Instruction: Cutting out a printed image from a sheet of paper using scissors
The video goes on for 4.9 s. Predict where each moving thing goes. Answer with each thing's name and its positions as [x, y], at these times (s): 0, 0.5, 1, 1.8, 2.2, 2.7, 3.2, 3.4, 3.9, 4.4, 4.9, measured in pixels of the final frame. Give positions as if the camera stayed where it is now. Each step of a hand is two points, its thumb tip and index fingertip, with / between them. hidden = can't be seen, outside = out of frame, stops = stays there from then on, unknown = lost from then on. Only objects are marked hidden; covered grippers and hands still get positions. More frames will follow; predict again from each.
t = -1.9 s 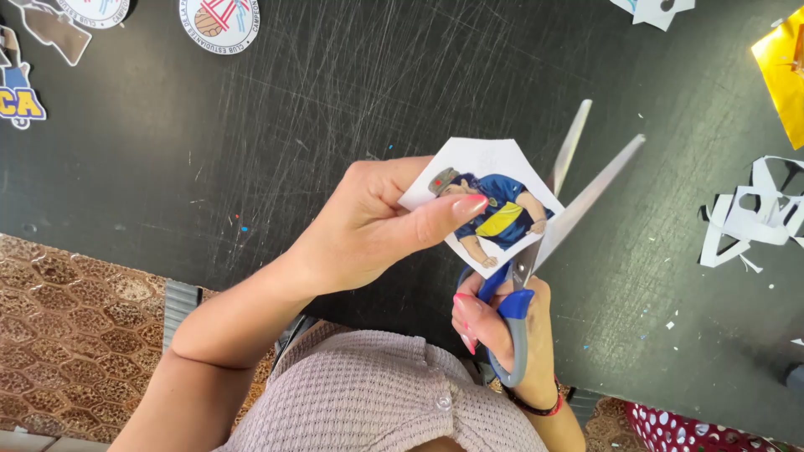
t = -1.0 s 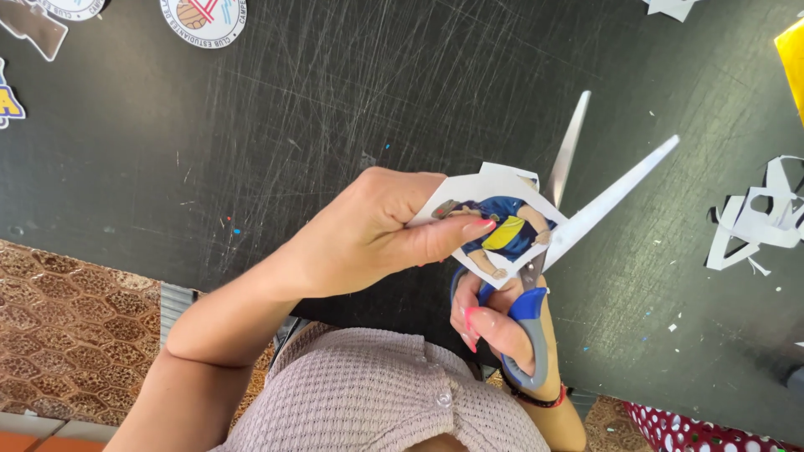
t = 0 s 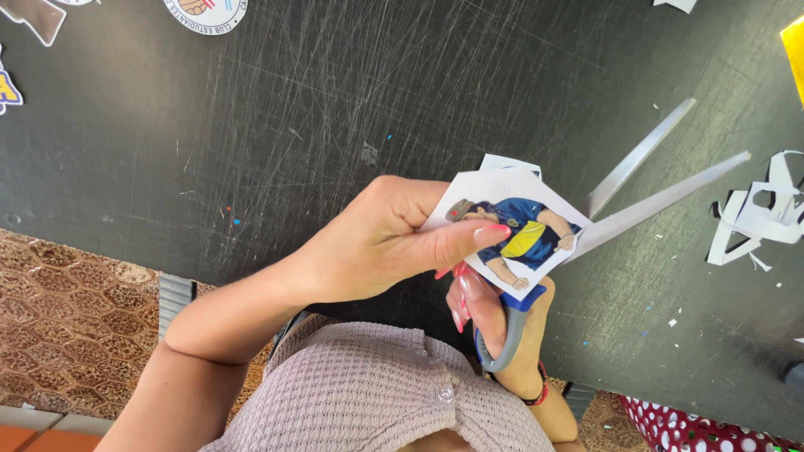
scissors with blue and gray handles: [567, 254] [529, 250] [517, 248] [510, 248] [519, 253] [570, 259] [584, 266] [588, 261] [543, 269] [548, 276] [574, 272]
paper print of a man in a blue and yellow jersey: [513, 230] [490, 178] [483, 156] [482, 166] [474, 183] [491, 230] [509, 251] [512, 250] [496, 220] [493, 233] [505, 250]
left hand: [495, 235]/[457, 270] [472, 168]/[459, 194] [490, 211]/[513, 214] [496, 215]/[460, 270] [503, 232]/[466, 275] [506, 253]/[535, 246] [505, 266]/[519, 265] [509, 273]/[526, 285] [507, 244]/[498, 292] [499, 256]/[492, 287] [514, 265]/[503, 326]
right hand: [463, 268]/[462, 287] [456, 284]/[467, 311] [449, 292]/[453, 309] [439, 296]/[460, 334] [445, 294]/[455, 314] [470, 298]/[511, 256] [462, 309]/[483, 274] [460, 310]/[472, 282] [469, 310]/[467, 294] [482, 313]/[511, 236] [470, 299]/[491, 249]

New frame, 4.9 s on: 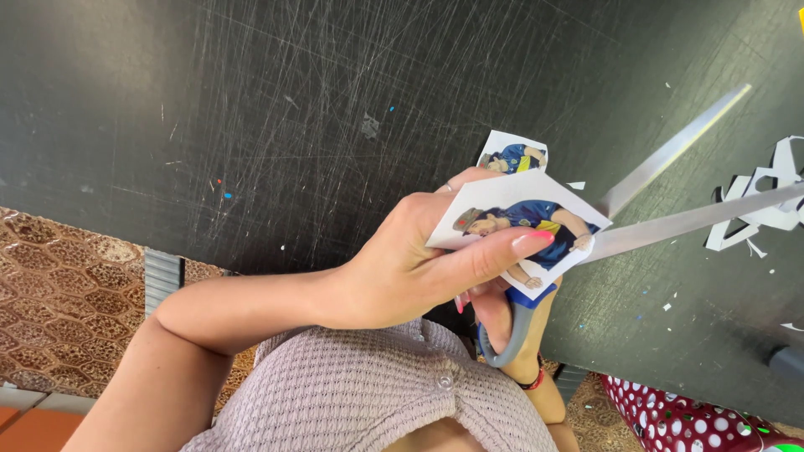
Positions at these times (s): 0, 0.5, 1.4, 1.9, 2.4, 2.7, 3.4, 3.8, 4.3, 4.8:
scissors with blue and gray handles: [587, 254] [599, 236] [502, 198] [506, 201] [508, 202] [514, 206] [523, 231] [531, 236] stops
paper print of a man in a blue and yellow jersey: [524, 227] [517, 206] [488, 96] [492, 103] [493, 104] [500, 107] [523, 126] [530, 133] [533, 140] [526, 142]
left hand: [535, 242]/[518, 307] [534, 235]/[570, 182] [494, 138]/[492, 144] [497, 143]/[488, 158] [498, 143]/[478, 161] [503, 148]/[492, 165] [515, 178]/[520, 180] [520, 190]/[512, 198] [524, 194]/[539, 191] [516, 193]/[498, 206]
right hand: [478, 280]/[499, 229] [513, 271]/[506, 244] [439, 253]/[465, 292] [443, 253]/[485, 277] [442, 253]/[487, 270] [446, 249]/[482, 282] [449, 266]/[455, 277] [457, 269]/[461, 277] [449, 266]/[456, 281] [457, 268]/[466, 285]

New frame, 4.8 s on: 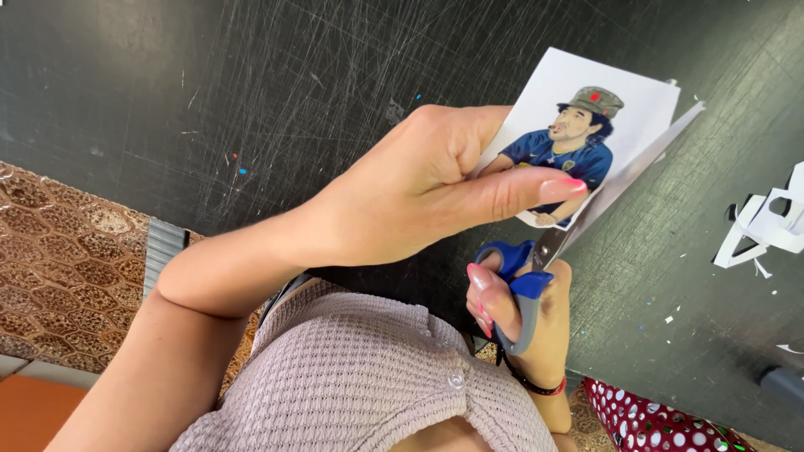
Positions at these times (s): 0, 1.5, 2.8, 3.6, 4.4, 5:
paper print of a man in a blue and yellow jersey: [579, 139] [541, 133] [546, 160] [534, 175] [529, 178] [562, 190]
left hand: [564, 191]/[540, 203] [538, 161]/[488, 188] [541, 196]/[513, 221] [524, 209]/[473, 221] [517, 215]/[466, 219] [533, 184]/[478, 209]
right hand: [474, 264]/[481, 282] [489, 295]/[480, 312] [481, 268]/[483, 273] [482, 278]/[486, 288] [486, 278]/[499, 308] [495, 293]/[495, 305]

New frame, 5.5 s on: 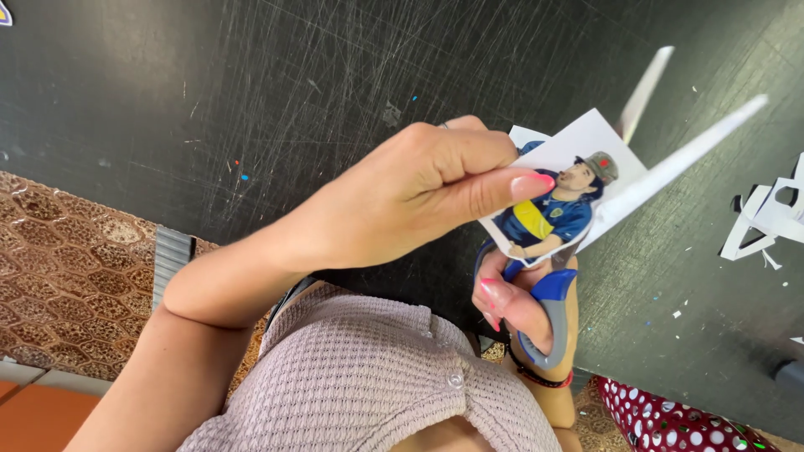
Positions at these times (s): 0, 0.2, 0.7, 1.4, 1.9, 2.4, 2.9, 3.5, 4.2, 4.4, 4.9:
scissors with blue and gray handles: [568, 249] [586, 245] [576, 249] [562, 250] [568, 254] [556, 240] [558, 240] [556, 252] [560, 258] [563, 259] [594, 271]
paper print of a man in a blue and yellow jersey: [565, 192] [577, 192] [576, 190] [561, 197] [565, 198] [565, 177] [564, 182] [558, 192] [565, 199] [556, 211] [584, 216]
left hand: [530, 186]/[508, 225] [539, 191]/[488, 222] [540, 183]/[521, 214] [533, 187]/[475, 213] [534, 193]/[493, 223] [527, 182]/[500, 207] [525, 188]/[495, 211] [524, 191]/[479, 219] [529, 197]/[482, 223] [530, 207]/[484, 227] [545, 217]/[535, 242]
right hand: [483, 283]/[488, 299] [488, 277]/[494, 295] [494, 271]/[503, 297] [491, 282]/[504, 306] [486, 283]/[502, 308] [485, 281]/[486, 281] [482, 266]/[495, 302] [488, 281]/[505, 314] [484, 285]/[501, 307] [495, 297]/[512, 234] [483, 287]/[485, 306]

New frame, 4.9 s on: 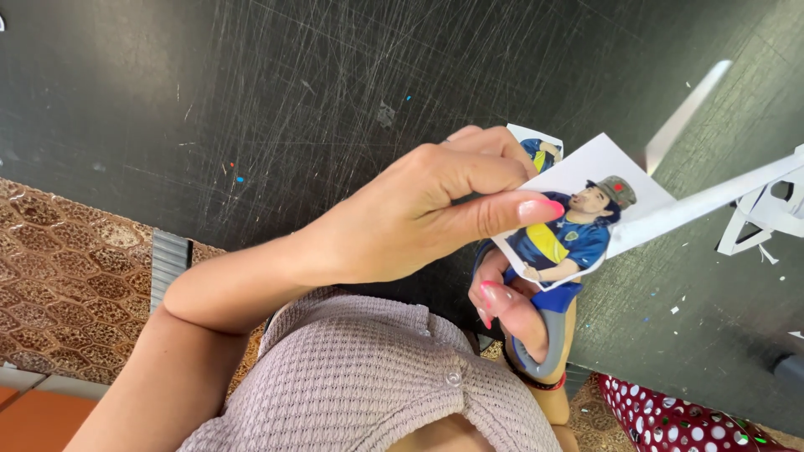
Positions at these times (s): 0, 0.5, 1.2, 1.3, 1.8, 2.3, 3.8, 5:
scissors with blue and gray handles: [590, 269] [602, 256] [591, 262] [588, 260] [603, 259] [605, 254] [566, 224] [577, 232]
paper print of a man in a blue and yellow jersey: [579, 215] [599, 226] [570, 212] [564, 213] [589, 224] [605, 235] [570, 145] [570, 153]
left hand: [540, 216]/[531, 241] [549, 210]/[534, 282] [537, 198]/[521, 235] [529, 199]/[517, 234] [545, 217]/[502, 252] [556, 241]/[547, 300] [526, 166]/[556, 120] [538, 195]/[527, 224]
right hand: [481, 287]/[484, 305] [490, 278]/[494, 286] [499, 282]/[523, 295] [501, 283]/[520, 286] [498, 286]/[500, 287] [499, 278]/[514, 282] [478, 246]/[488, 270] [493, 257]/[498, 275]

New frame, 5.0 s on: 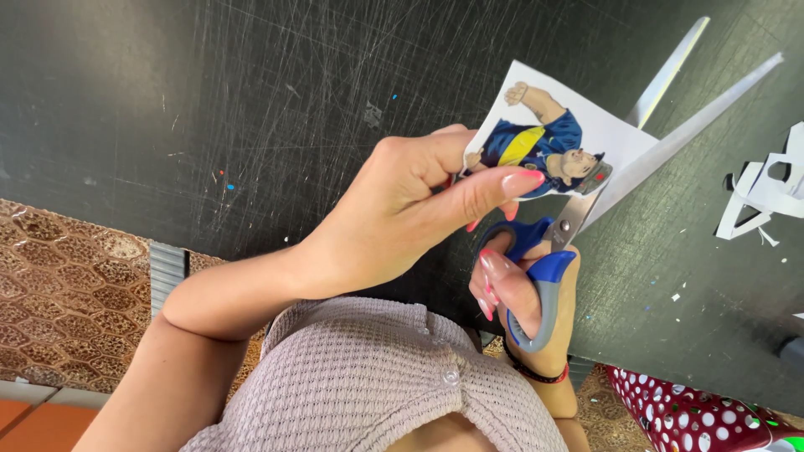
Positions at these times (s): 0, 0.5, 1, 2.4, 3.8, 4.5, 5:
scissors with blue and gray handles: [568, 222] [562, 227] [538, 235] [551, 238] [532, 238] stops
paper print of a man in a blue and yellow jersey: [553, 143] [549, 120] [553, 114] [568, 145] [591, 135] [600, 132] [592, 137]
left hand: [522, 187]/[514, 217] [511, 158]/[490, 196] [500, 113]/[457, 163] [532, 205]/[564, 188] [530, 167]/[520, 177] [523, 166]/[533, 172] [520, 180]/[527, 191]
right hand: [485, 252]/[491, 270] [484, 264]/[481, 268] [466, 283]/[473, 298] [461, 275]/[465, 294] [453, 280]/[463, 299] [454, 279]/[460, 285] [455, 271]/[475, 304]

